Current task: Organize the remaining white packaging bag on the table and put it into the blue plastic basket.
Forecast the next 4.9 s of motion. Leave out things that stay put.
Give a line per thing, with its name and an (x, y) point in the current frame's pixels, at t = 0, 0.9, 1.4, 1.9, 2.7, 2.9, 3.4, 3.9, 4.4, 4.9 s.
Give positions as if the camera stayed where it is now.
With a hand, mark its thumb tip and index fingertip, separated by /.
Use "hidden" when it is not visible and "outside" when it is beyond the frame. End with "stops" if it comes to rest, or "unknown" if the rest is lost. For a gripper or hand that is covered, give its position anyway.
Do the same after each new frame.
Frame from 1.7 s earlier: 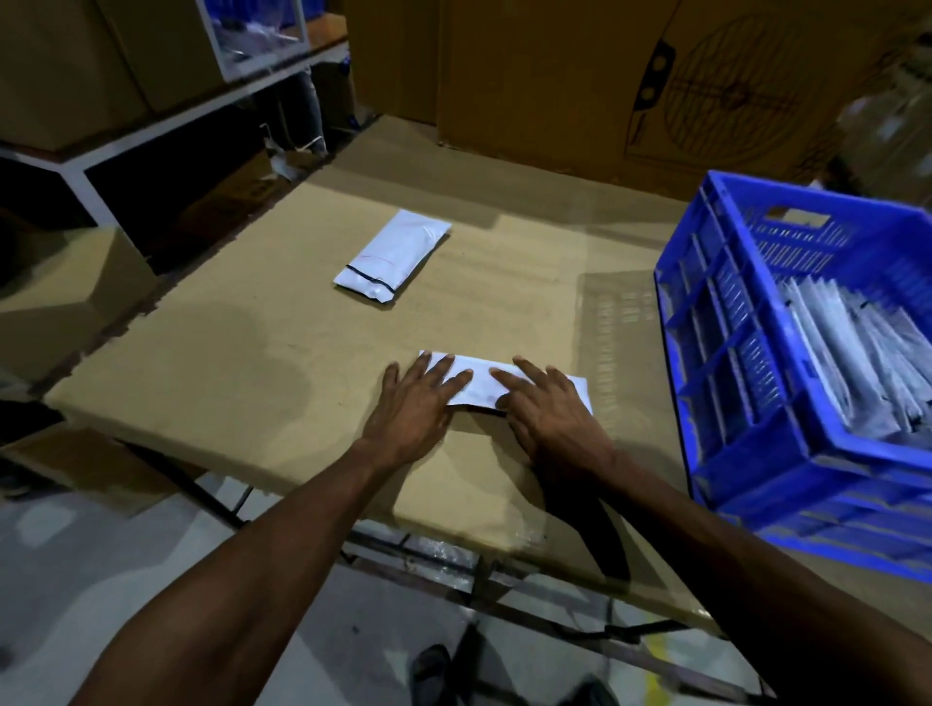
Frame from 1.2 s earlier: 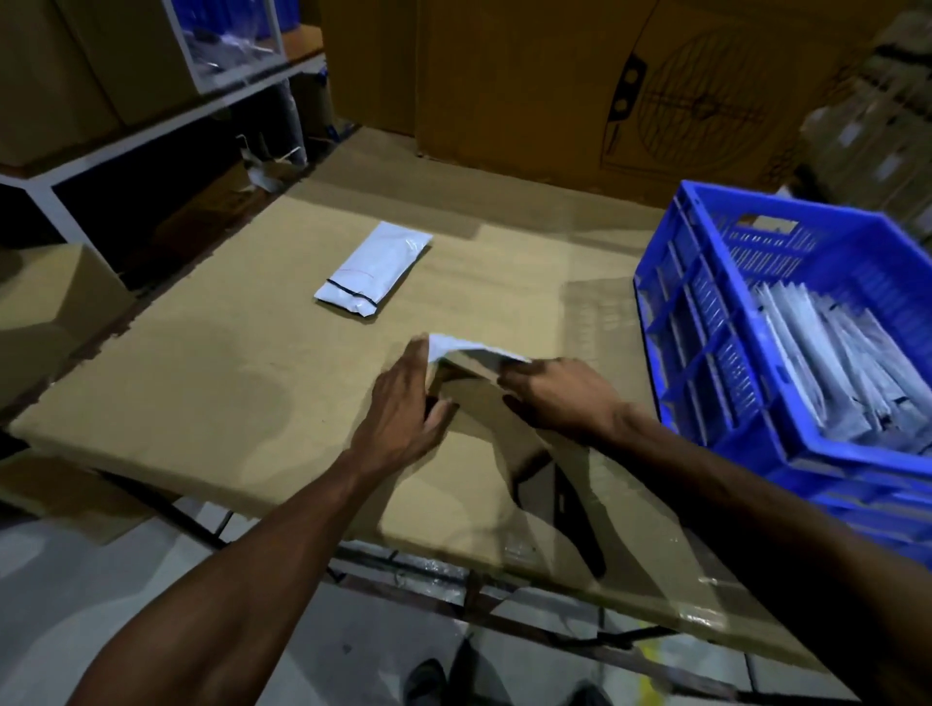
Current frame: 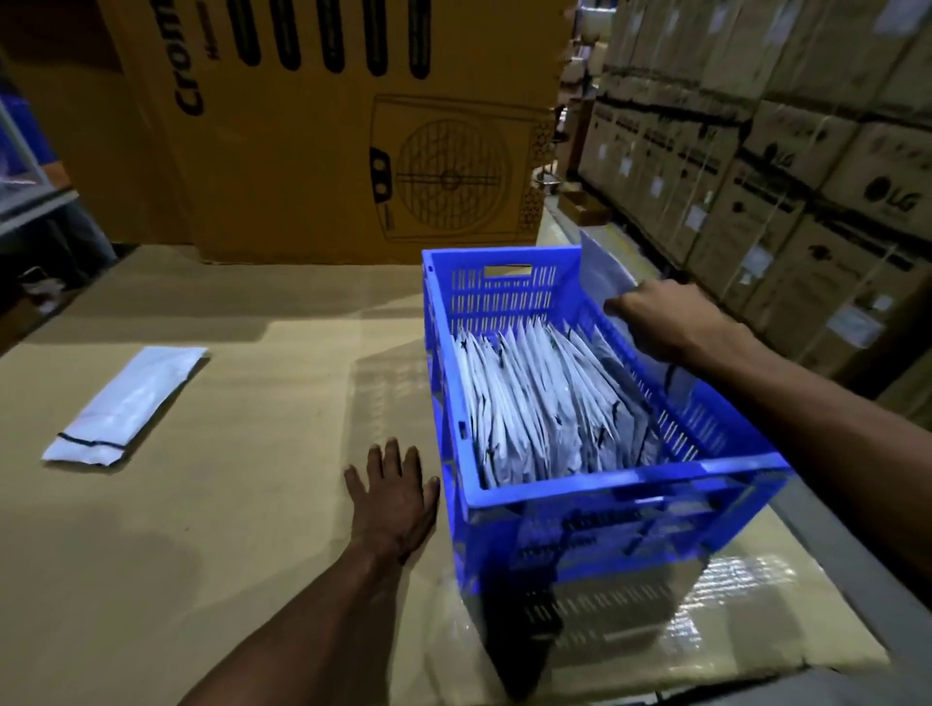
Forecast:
white packaging bag: (623, 313) (622, 374) (621, 378) (621, 378) (612, 371) (612, 371) hidden hidden hidden hidden
white packaging bag: (127, 403) (127, 403) (127, 403) (127, 403) (127, 403) (127, 403) (127, 403) (149, 390) (228, 437) (261, 497)
left hand: (434, 480)/(410, 449) (432, 496)/(410, 453) (434, 498)/(409, 455) (436, 490)/(412, 451) (274, 512)/(255, 493) (238, 515)/(218, 500) (175, 480)/(114, 448) (146, 455)/(118, 418) (194, 496)/(190, 457) (186, 548)/(189, 490)
right hand: (641, 320)/(614, 311) (605, 366)/(605, 362) (592, 375)/(585, 338) (569, 375)/(588, 346) (343, 323)/(359, 294) (254, 362)/(278, 341) (264, 485)/(274, 452) (259, 477)/(264, 439) (266, 486)/(277, 430) (268, 526)/(252, 483)

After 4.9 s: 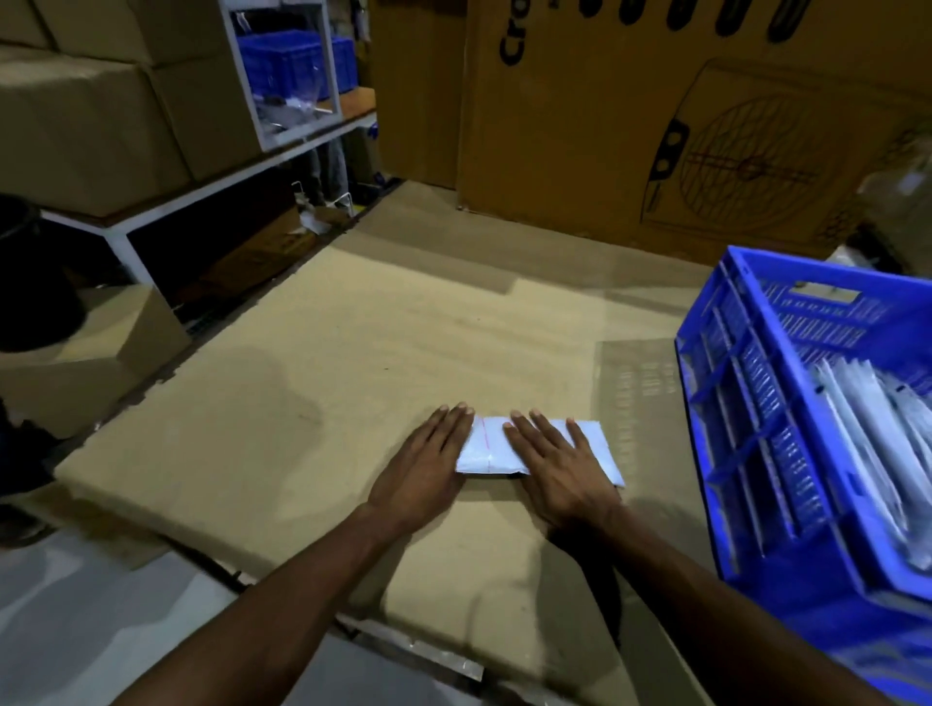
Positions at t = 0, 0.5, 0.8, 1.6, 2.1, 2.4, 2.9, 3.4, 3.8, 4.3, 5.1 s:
white packaging bag: (524, 448) (532, 459) (542, 467) (534, 473) (533, 471) (522, 455) (500, 446) (497, 450) (508, 461) (510, 466) (511, 470)
left hand: (457, 468)/(465, 418) (429, 498)/(462, 432) (432, 499)/(467, 437) (444, 469)/(463, 427) (449, 466)/(465, 421) (424, 467)/(453, 413) (440, 474)/(448, 423) (438, 482)/(454, 440) (475, 482)/(466, 441) (491, 450)/(478, 424) (493, 454)/(482, 424)
right hand: (526, 478)/(513, 431) (555, 508)/(533, 445) (538, 502)/(523, 453) (504, 500)/(483, 451) (475, 504)/(461, 471) (549, 485)/(535, 439) (521, 499)/(517, 477) (525, 484)/(494, 434) (526, 500)/(512, 445) (515, 457)/(512, 429) (515, 460)/(512, 434)

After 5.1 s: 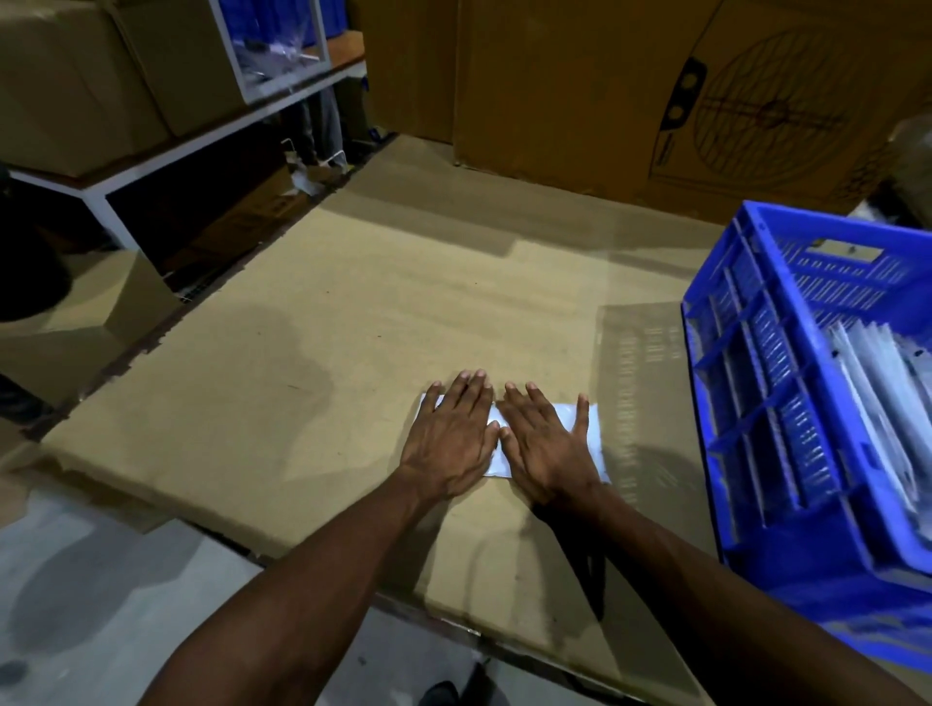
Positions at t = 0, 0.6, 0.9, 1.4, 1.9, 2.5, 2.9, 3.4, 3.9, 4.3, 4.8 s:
left hand: (490, 423)/(479, 393) (489, 426)/(483, 409) (481, 429)/(474, 396) (478, 434)/(475, 395) (478, 433)/(472, 391) (509, 400)/(507, 369) (502, 412)/(490, 387) (486, 434)/(480, 404) (486, 434)/(480, 407) (493, 437)/(485, 394) (441, 462)/(473, 410)
right hand: (512, 430)/(509, 403) (537, 433)/(548, 397) (540, 437)/(554, 395) (507, 396)/(524, 356) (498, 395)/(505, 365) (539, 421)/(548, 396) (540, 418)/(546, 394) (521, 436)/(514, 409) (538, 439)/(548, 405) (528, 475)/(523, 428) (547, 488)/(502, 478)

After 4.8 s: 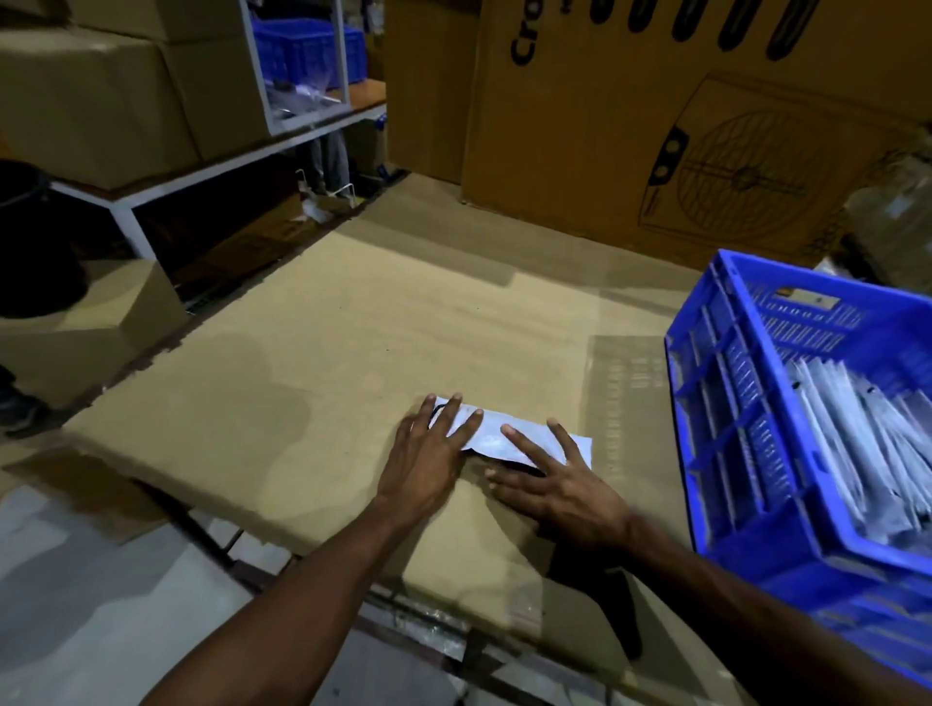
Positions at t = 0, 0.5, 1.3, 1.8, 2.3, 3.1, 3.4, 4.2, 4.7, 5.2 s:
white packaging bag: (505, 437) (514, 420) (515, 457) (509, 461) (511, 462) (514, 464) (511, 465) (512, 464) (515, 445) (517, 430)
left hand: (439, 469)/(472, 422) (459, 450)/(442, 386) (487, 466)/(480, 432) (483, 469)/(485, 428) (510, 467)/(505, 459) (485, 457)/(480, 439) (484, 458)/(479, 436) (494, 470)/(485, 427) (447, 466)/(468, 422) (460, 457)/(440, 391)
right hand: (539, 495)/(498, 484) (563, 453)/(537, 434) (497, 474)/(501, 443) (540, 467)/(549, 432) (541, 473)/(535, 445) (564, 463)/(570, 436) (520, 463)/(514, 433) (539, 500)/(532, 445) (544, 502)/(514, 486) (564, 455)/(534, 429)

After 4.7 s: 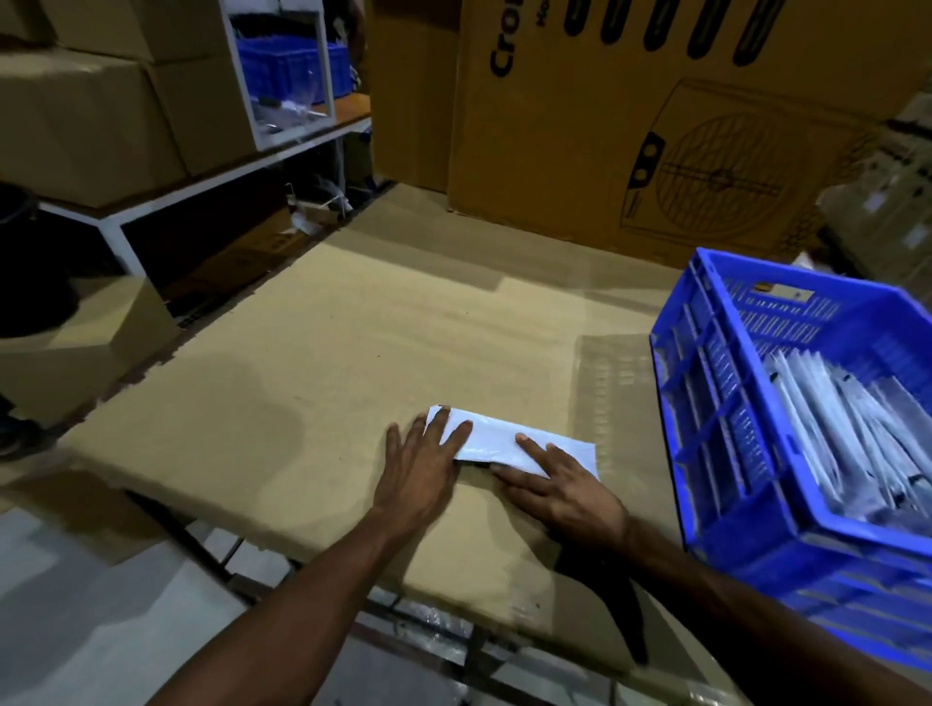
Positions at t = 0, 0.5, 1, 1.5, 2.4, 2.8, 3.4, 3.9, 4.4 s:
white packaging bag: (507, 444) (508, 429) (506, 461) (502, 466) (503, 467) (505, 467) (508, 461) (508, 452) (503, 449)
left hand: (441, 467)/(461, 424) (453, 458)/(431, 393) (470, 455)/(458, 420) (480, 465)/(477, 432) (486, 481)/(474, 427) (490, 484)/(483, 431) (502, 498)/(482, 423) (468, 476)/(478, 434) (474, 466)/(473, 418)
right hand: (537, 499)/(507, 484) (554, 451)/(524, 426) (501, 475)/(498, 440) (513, 466)/(510, 434) (516, 461)/(518, 432) (526, 469)/(536, 427) (544, 491)/(523, 449) (573, 488)/(517, 438) (528, 491)/(520, 485)

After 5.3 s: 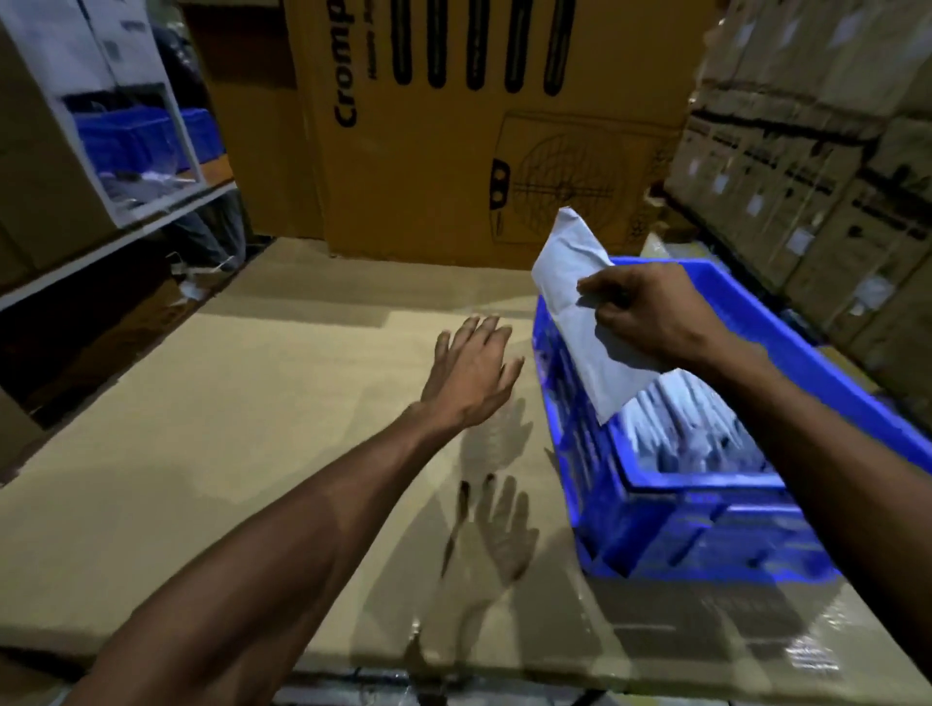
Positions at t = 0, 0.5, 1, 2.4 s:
white packaging bag: (590, 317) (772, 326) (797, 365) (741, 404)
left hand: (515, 357)/(505, 329) (745, 402)/(717, 363) (752, 421)/(737, 371) (730, 393)/(715, 398)
right hand: (612, 307)/(585, 283) (784, 325)/(760, 306) (803, 351)/(764, 316) (733, 397)/(728, 395)

